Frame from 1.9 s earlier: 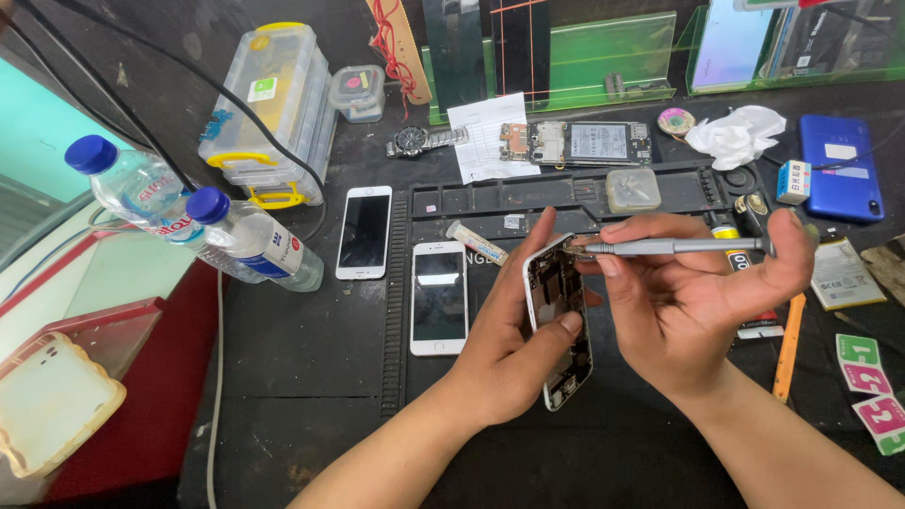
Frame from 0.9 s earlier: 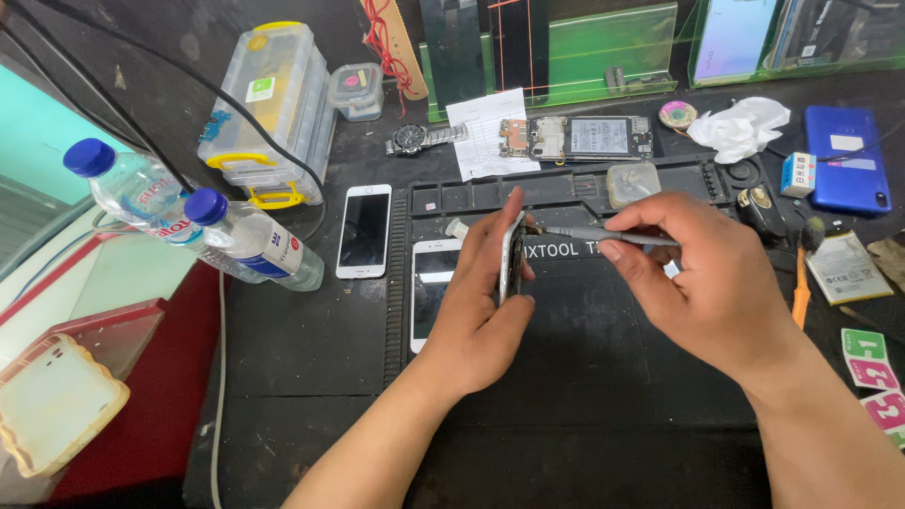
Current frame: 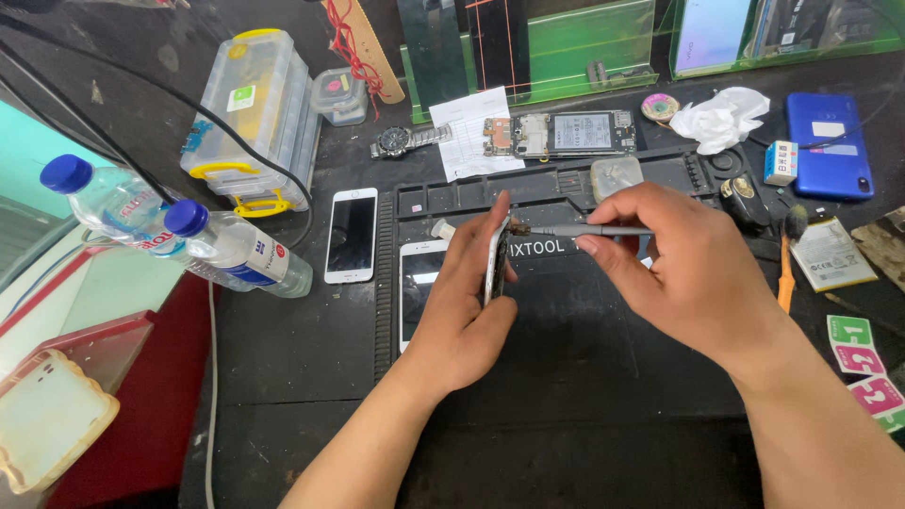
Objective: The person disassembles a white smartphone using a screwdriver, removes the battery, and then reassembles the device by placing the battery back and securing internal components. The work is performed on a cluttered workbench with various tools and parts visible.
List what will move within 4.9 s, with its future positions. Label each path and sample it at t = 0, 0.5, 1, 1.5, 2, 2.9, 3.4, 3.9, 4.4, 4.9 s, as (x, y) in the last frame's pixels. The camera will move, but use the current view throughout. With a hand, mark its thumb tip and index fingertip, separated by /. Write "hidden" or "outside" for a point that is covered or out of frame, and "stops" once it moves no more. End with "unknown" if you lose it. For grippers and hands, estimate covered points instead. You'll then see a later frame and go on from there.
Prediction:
opened white phone body: (496, 269) (499, 269) (483, 300) (487, 304) (527, 299) (535, 299) (538, 288) (514, 253) (526, 254) (536, 262)
gray precision screwdriver: (591, 230) (586, 232) (592, 213) (573, 301) stops
left hand: (497, 303)/(507, 199) (498, 303)/(511, 199) (484, 271)/(488, 207) (487, 251)/(509, 226) (494, 249)/(512, 222) (508, 239)/(529, 221) (487, 236)/(503, 219) (456, 219)/(469, 199) (508, 246)/(501, 224) (516, 253)/(476, 207)
right hand: (590, 246)/(595, 224) (599, 232)/(633, 261) (631, 219)/(614, 214) (567, 271)/(564, 283) (540, 264)/(564, 311) (566, 271)/(600, 308) (546, 258)/(567, 305) (545, 277)/(535, 278) (583, 230)/(575, 240) (563, 248)/(569, 240)

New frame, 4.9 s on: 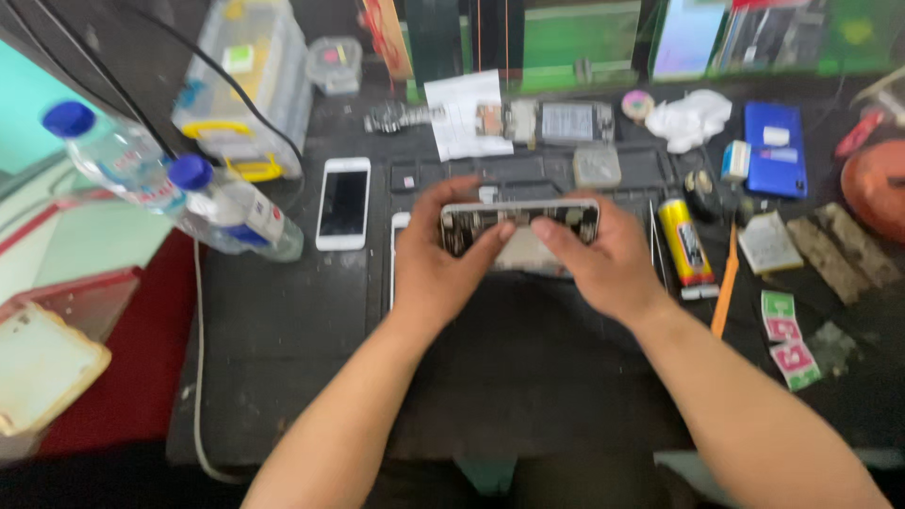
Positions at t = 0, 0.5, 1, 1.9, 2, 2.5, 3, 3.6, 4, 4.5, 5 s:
opened white phone body: (520, 238) (515, 235) (503, 221) (351, 184) (339, 191) (324, 192) (302, 204) (263, 223) (230, 217) (215, 220) (240, 219)
white phone screen assembly: (342, 204) (342, 204) (342, 204) hidden hidden hidden hidden hidden (351, 167) (326, 177) (345, 165)
white smartphone with black screen: (397, 247) (397, 247) (397, 247) (397, 247) (397, 247) (391, 285) (411, 283) (414, 263) (416, 251) stops
left hand: (505, 228)/(470, 183) (501, 224)/(471, 184) (470, 205)/(438, 173) (303, 144)/(303, 147) (289, 139)/(293, 145) (283, 157)/(274, 137) (250, 165)/(254, 137) (143, 224)/(222, 138) (92, 226)/(183, 140) (72, 227)/(195, 163) (95, 218)/(206, 146)
right hand: (544, 226)/(550, 220) (548, 241)/(538, 203) (542, 235)/(565, 162) (542, 246)/(539, 229) (522, 246)/(523, 233) (395, 311)/(423, 257) (428, 307)/(442, 253) (337, 273)/(354, 249) (348, 175)/(346, 168) (288, 214)/(284, 204) (360, 200)/(360, 189)

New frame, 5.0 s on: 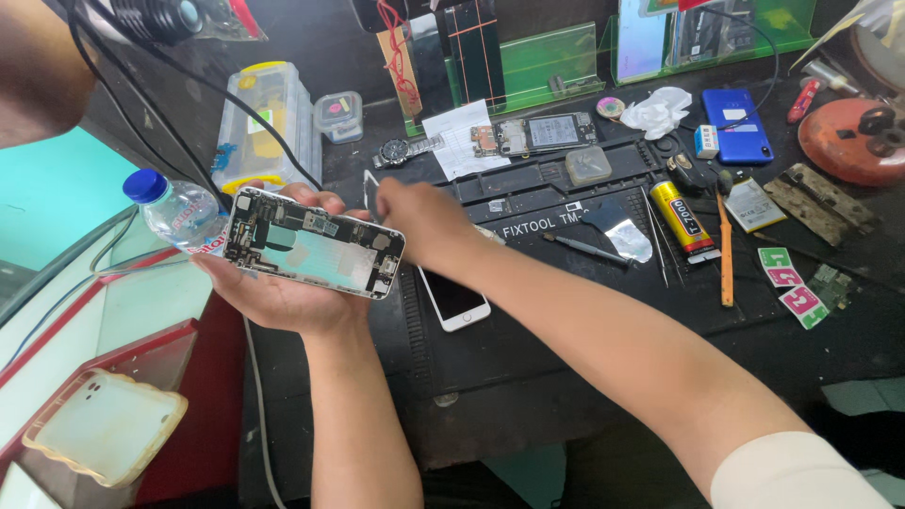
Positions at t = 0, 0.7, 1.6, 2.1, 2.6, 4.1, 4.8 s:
opened white phone body: (315, 243) (492, 269) (565, 302) stops
white phone screen assembly: (373, 198) (599, 135) (613, 132) (628, 154) (646, 181) (585, 201) (508, 223)
white smartphone with black screen: (452, 287) (452, 287) (452, 287) (469, 271) (449, 268) stops
left hand: (201, 258)/(277, 189) (448, 213)/(483, 196) (572, 348)/(532, 316) (518, 293)/(483, 289) (472, 276)/(443, 238) (544, 229)/(540, 240) (486, 224)/(429, 196)
right hand: (387, 228)/(385, 219) (575, 171)/(574, 153) (622, 155)/(624, 135) (611, 161)/(610, 152) (614, 176)/(601, 183) (645, 140)/(591, 211) (702, 168)/(715, 170)

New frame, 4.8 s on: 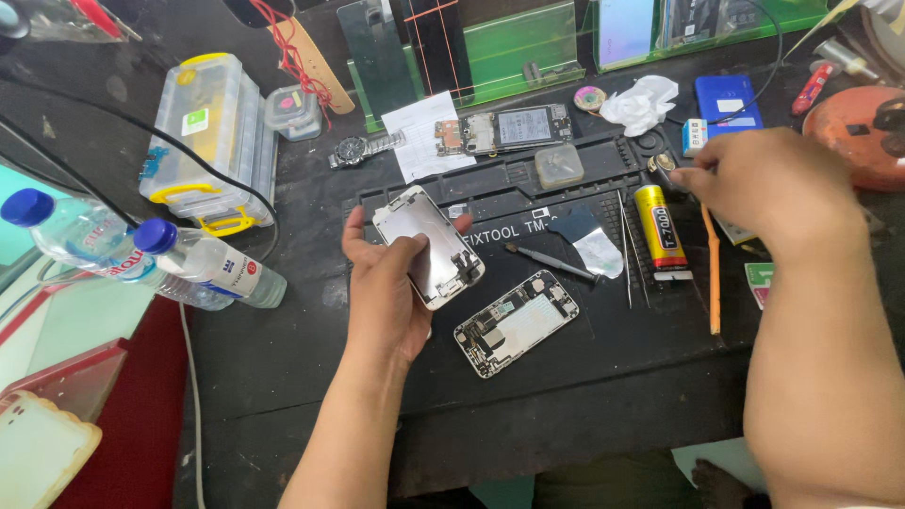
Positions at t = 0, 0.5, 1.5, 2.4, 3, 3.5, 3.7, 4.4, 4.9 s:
white phone screen assembly: (428, 247) (422, 229) (483, 254) (458, 246) (453, 247) (459, 251) (455, 251) (458, 252) (463, 258)
orange toothbrush: (713, 259) (702, 251) (570, 233) (539, 226) (532, 230) (539, 217) (552, 202) (570, 189) (563, 206)
left hand: (421, 240)/(367, 205) (406, 250)/(385, 184) (513, 284)/(494, 244) (484, 255)/(472, 225) (481, 252)/(472, 222) (485, 255)/(479, 232) (479, 253)/(472, 227) (484, 254)/(479, 229) (492, 261)/(490, 231)
right hand: (678, 172)/(696, 172) (709, 201)/(720, 204) (538, 247)/(531, 240) (535, 230)/(503, 220) (538, 236)/(515, 228) (535, 226)/(523, 219) (555, 203)/(551, 197) (555, 199)/(551, 194) (531, 223)/(520, 222)

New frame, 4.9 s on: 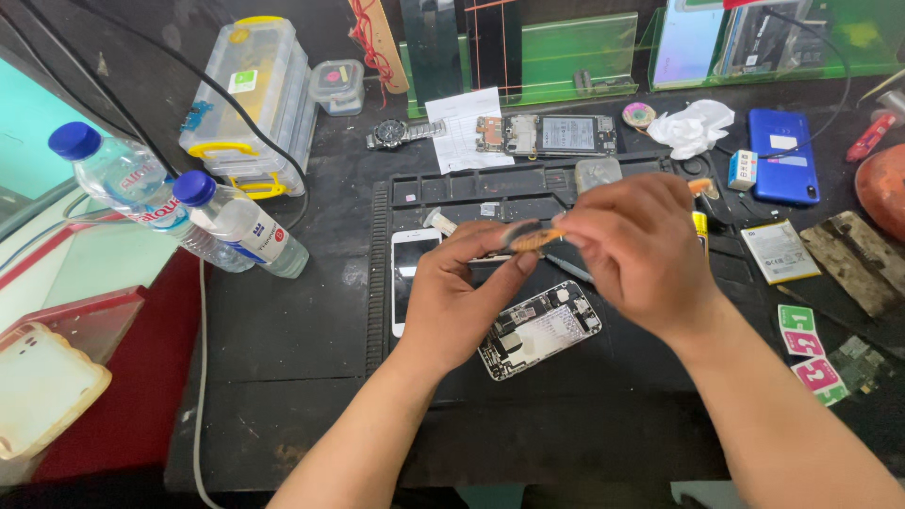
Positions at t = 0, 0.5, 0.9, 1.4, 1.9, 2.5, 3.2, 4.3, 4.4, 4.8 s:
opened white phone body: (539, 331) (539, 331) (539, 331) (543, 322) (548, 307) (548, 307) (527, 300) stops
white phone screen assembly: (499, 253) (481, 235) (494, 243) (652, 126) (640, 178) (491, 248) (447, 257) (460, 263) stops
orange toothbrush: (608, 215) (711, 208) (736, 243) stops
left hand: (529, 260)/(530, 230) (460, 216)/(462, 180) (451, 209)/(453, 165) (550, 377)/(530, 301) (571, 306)/(541, 256) (509, 311)/(513, 229) (476, 309)/(471, 243) (484, 317)/(477, 244) stops
right hand: (574, 227)/(563, 224) (683, 197)/(698, 176) (519, 265)/(540, 255) (682, 163)/(692, 141) (677, 157)/(704, 125) (596, 219)/(568, 192) (542, 299)/(525, 288) (531, 301)/(509, 290) stops

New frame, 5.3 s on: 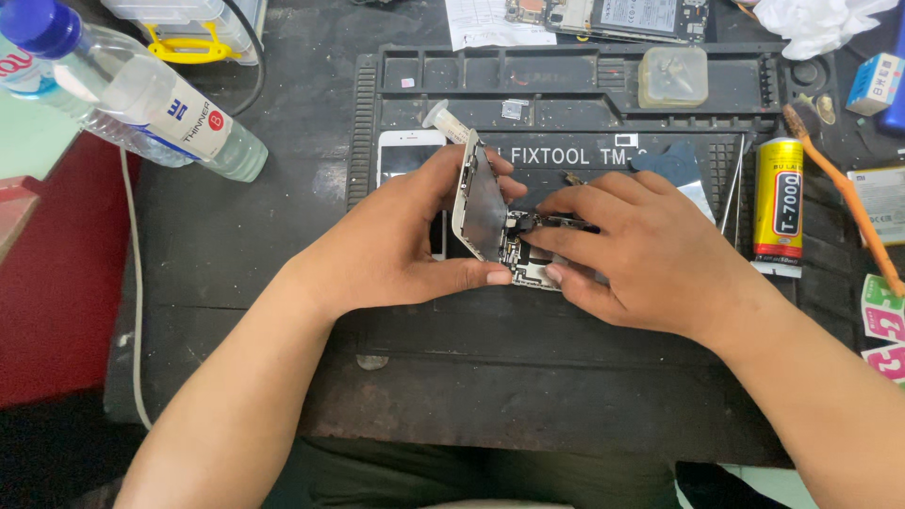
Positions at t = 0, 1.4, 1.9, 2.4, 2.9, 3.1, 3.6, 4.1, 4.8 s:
left hand: (502, 283)/(507, 175) (496, 286)/(503, 182) (498, 298)/(508, 197) (495, 296)/(506, 191) (497, 295)/(502, 194) (497, 297)/(503, 198) (497, 295)/(503, 196) (495, 294)/(503, 196) (496, 294)/(506, 187)
right hand: (555, 266)/(535, 239) (547, 302)/(538, 239) (550, 301)/(534, 237) (549, 286)/(534, 230) (549, 287)/(536, 231) (547, 287)/(535, 234) (550, 288)/(541, 237) (547, 286)/(541, 242) (536, 301)/(538, 240)

